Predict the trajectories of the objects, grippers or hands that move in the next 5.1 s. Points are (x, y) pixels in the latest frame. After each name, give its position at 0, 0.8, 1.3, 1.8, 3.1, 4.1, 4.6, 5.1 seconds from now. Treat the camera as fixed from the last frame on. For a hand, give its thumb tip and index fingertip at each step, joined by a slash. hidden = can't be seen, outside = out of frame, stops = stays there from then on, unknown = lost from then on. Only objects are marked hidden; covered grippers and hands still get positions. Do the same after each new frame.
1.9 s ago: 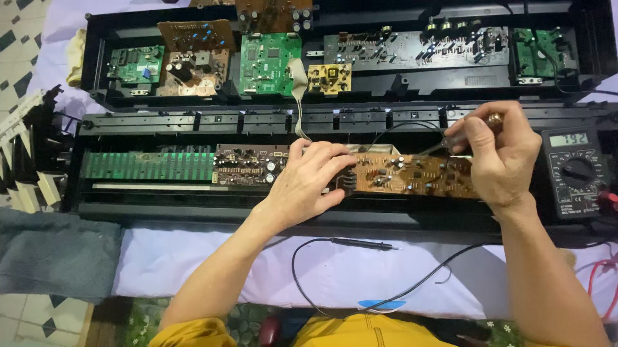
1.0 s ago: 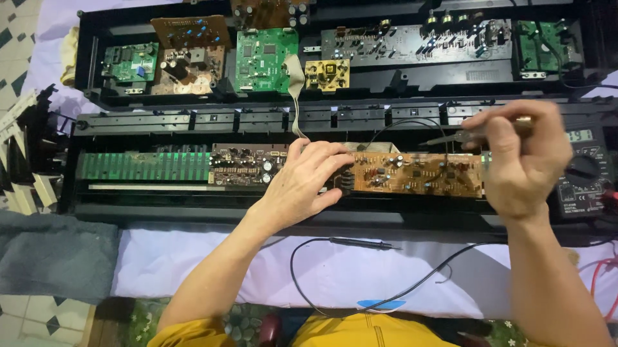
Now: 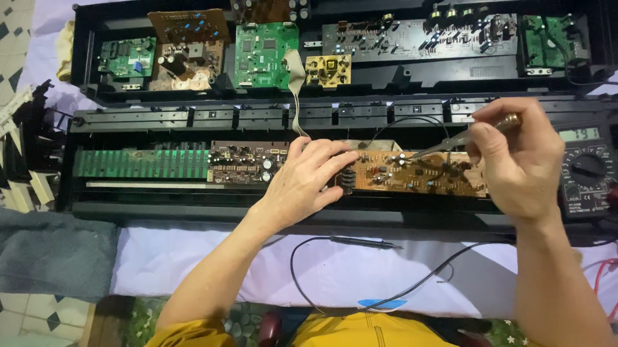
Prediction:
clear-handled tester screwdriver: (464, 139) (459, 139) (458, 140) (461, 140) (449, 153) (432, 169) (430, 174) (426, 173)
right hand: (478, 122)/(483, 118) (471, 127)/(479, 107) (479, 132)/(474, 103) (480, 128)/(478, 105) (467, 139)/(469, 127) (440, 165)/(445, 143) (437, 177)/(432, 162) (424, 176)/(432, 157)

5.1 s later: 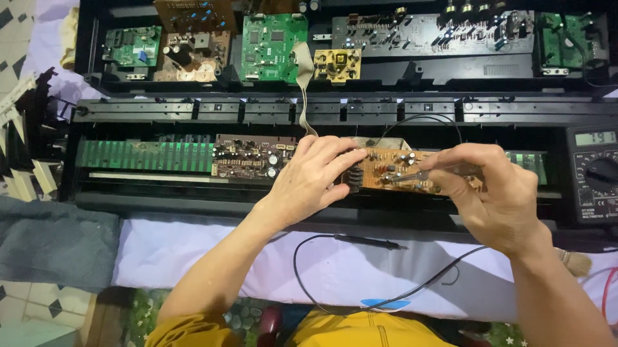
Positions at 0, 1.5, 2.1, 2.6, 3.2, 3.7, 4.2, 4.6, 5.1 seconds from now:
clear-handled tester screwdriver: (436, 173) (429, 133) (443, 130) (431, 132) (419, 137) (415, 146) (415, 143) (411, 147) (408, 149)
right hand: (434, 176)/(444, 158) (423, 125)/(428, 110) (445, 126)/(447, 101) (431, 130)/(432, 106) (421, 137)/(427, 115) (420, 152)/(411, 137) (421, 145)/(417, 128) (413, 154)/(413, 135) (408, 157)/(406, 137)

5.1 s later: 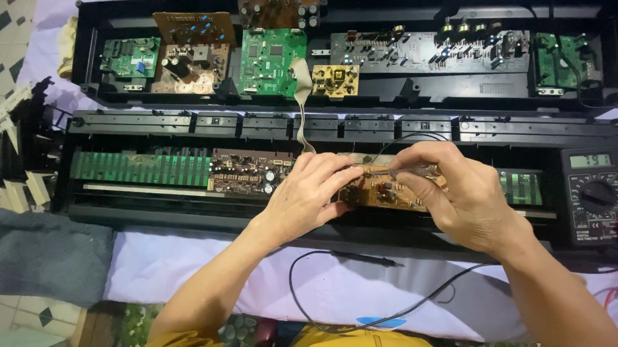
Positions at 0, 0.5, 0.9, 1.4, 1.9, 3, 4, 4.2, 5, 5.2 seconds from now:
clear-handled tester screwdriver: (406, 171) (401, 177) (441, 160) (425, 164) (421, 166) (428, 160) (439, 167) (441, 166) stops
right hand: (405, 178)/(403, 158) (395, 186)/(396, 165) (443, 156)/(451, 137) (427, 161)/(428, 148) (421, 165)/(424, 149) (430, 156)/(434, 137) (438, 160)/(441, 144) (437, 159)/(441, 143) (446, 156)/(449, 137) (450, 164)/(448, 139)

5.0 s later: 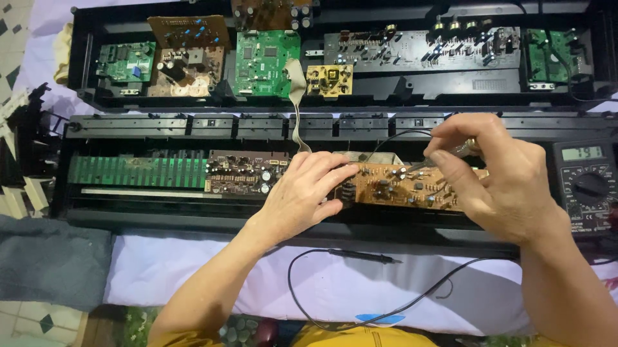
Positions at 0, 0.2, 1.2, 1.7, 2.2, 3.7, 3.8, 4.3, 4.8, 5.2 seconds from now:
clear-handled tester screwdriver: (437, 158) (437, 159) (441, 158) (435, 156) (439, 156) (451, 154) (446, 153) (433, 156) (437, 154) (464, 148)
right hand: (439, 151)/(440, 133) (443, 159)/(440, 135) (453, 156)/(434, 135) (439, 156)/(427, 135) (443, 154)/(434, 129) (450, 151)/(453, 121) (445, 149)/(446, 121) (426, 155)/(431, 142) (437, 152)/(434, 137) (459, 144)/(466, 129)

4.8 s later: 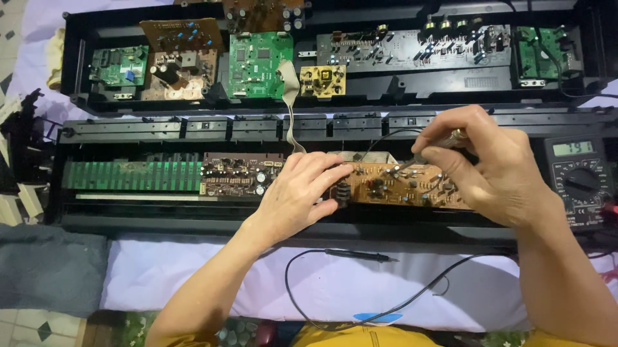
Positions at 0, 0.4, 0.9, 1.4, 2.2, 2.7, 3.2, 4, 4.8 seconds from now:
clear-handled tester screwdriver: (429, 152) (455, 146) (448, 151) (438, 157) (428, 159) (422, 158) (445, 152) (448, 151) (427, 159)
right hand: (429, 150)/(426, 136) (450, 142)/(457, 127) (441, 150)/(447, 136) (436, 157)/(437, 144) (427, 159)/(426, 148) (422, 157)/(420, 146) (434, 153)/(443, 134) (443, 148)/(448, 136) (426, 157)/(426, 145)

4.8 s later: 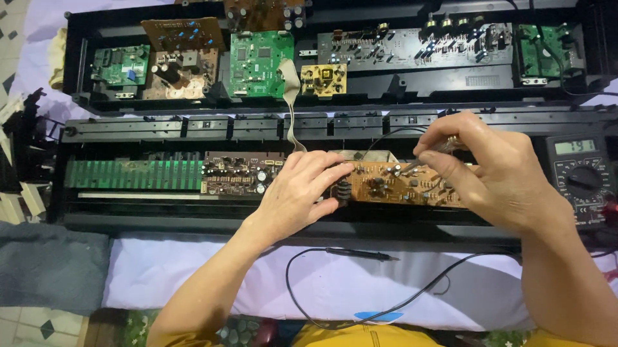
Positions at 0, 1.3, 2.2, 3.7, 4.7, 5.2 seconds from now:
clear-handled tester screwdriver: (428, 157) (405, 175) (401, 186) (437, 173) (468, 161) (469, 153)
right hand: (427, 155)/(426, 143) (413, 172)/(403, 163) (409, 193)/(397, 182) (426, 183)/(423, 164) (467, 155)/(465, 141) (471, 149)/(467, 134)

